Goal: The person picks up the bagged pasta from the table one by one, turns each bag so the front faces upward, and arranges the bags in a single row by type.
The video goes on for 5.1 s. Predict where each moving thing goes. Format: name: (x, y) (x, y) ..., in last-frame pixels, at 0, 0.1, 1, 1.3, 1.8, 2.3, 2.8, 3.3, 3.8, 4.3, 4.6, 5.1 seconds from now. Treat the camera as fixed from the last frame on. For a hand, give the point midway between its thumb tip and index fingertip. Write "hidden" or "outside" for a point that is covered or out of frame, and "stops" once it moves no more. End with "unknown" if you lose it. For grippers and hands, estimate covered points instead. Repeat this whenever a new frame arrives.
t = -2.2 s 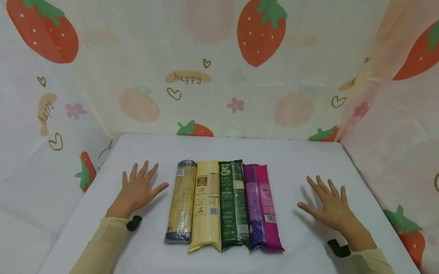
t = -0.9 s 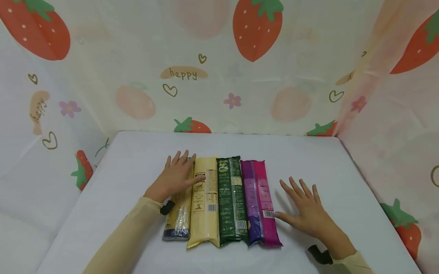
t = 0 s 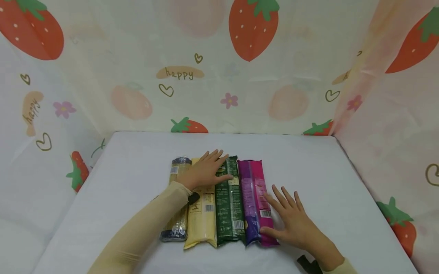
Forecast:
purple and pink pasta bag: (257, 201) (257, 201) (257, 201) (257, 201) (256, 201) (256, 201) (256, 200) (255, 196) (253, 189) (256, 188) (259, 185) (259, 182)
left hand: (227, 164) (228, 164) (244, 165) (244, 165) (244, 167) (244, 167) (245, 163) (241, 155) (236, 149) (237, 152) (236, 151) (234, 147)
right hand: (255, 205) (254, 206) (248, 217) (247, 218) (246, 218) (249, 217) (253, 215) (254, 210) (253, 200) (259, 192) (263, 188) (265, 186)

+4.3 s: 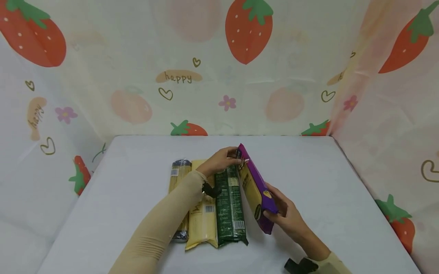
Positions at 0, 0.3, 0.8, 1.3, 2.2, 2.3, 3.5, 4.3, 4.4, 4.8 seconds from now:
purple and pink pasta bag: (255, 187) (257, 184) (258, 181) (253, 179) (257, 176) (257, 175) (270, 170) (271, 171) stops
left hand: (236, 153) (235, 152) (233, 148) (230, 147) (234, 143) (235, 141) (252, 145) (254, 150) stops
right hand: (258, 191) (261, 187) (264, 185) (263, 184) (265, 191) (265, 190) (273, 181) (274, 182) (275, 183) (276, 187)

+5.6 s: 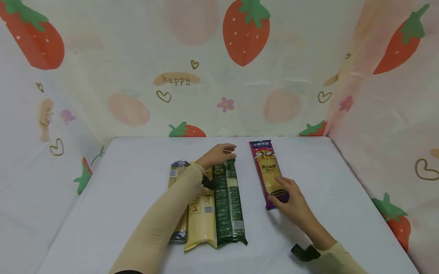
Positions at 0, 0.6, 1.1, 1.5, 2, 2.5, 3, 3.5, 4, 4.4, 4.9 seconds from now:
green pasta bag: (229, 201) (229, 201) (229, 201) (229, 201) (228, 201) (228, 200) (228, 200) (230, 200) (232, 197) (232, 190) (233, 189)
left hand: (233, 150) (222, 155) (221, 163) (221, 165) (221, 165) (221, 165) (222, 164) (221, 161) (220, 153) stops
right hand: (266, 184) (243, 195) (231, 206) (226, 213) (222, 217) (223, 216) (225, 215) (230, 214) (232, 210) (234, 204) (234, 199)

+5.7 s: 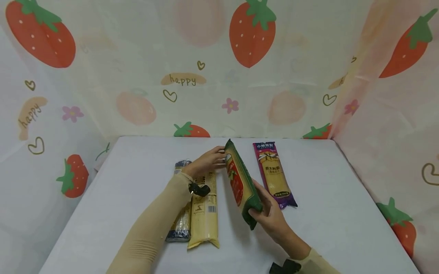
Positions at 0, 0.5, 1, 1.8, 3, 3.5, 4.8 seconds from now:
left hand: (224, 150) (225, 148) (220, 146) (222, 148) (232, 149) (232, 151) (233, 154)

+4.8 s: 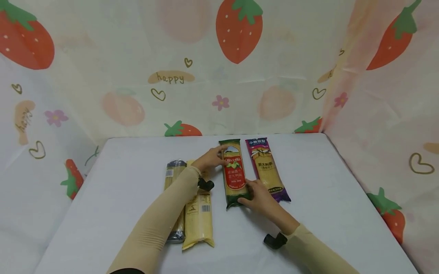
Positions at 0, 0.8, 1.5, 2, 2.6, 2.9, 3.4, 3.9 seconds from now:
yellow pasta bag: (199, 202) (199, 202) (199, 202) (199, 202) (197, 201) (197, 201) (200, 203) (205, 195)
left hand: (226, 152) (208, 154) (198, 160) (198, 165) (198, 165) (198, 166) (199, 166) (201, 155)
right hand: (237, 185) (223, 195) (207, 205) (200, 212) (194, 215) (195, 215) (200, 216) (206, 209)

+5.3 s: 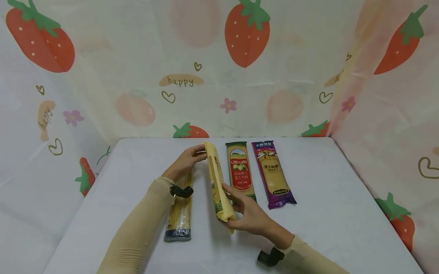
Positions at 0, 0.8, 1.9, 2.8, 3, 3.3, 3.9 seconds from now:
yellow pasta bag: (218, 185) (220, 180) (216, 180) (214, 177) stops
right hand: (220, 197) (221, 191) (225, 189) (218, 189) (217, 188) (216, 186) (214, 185)

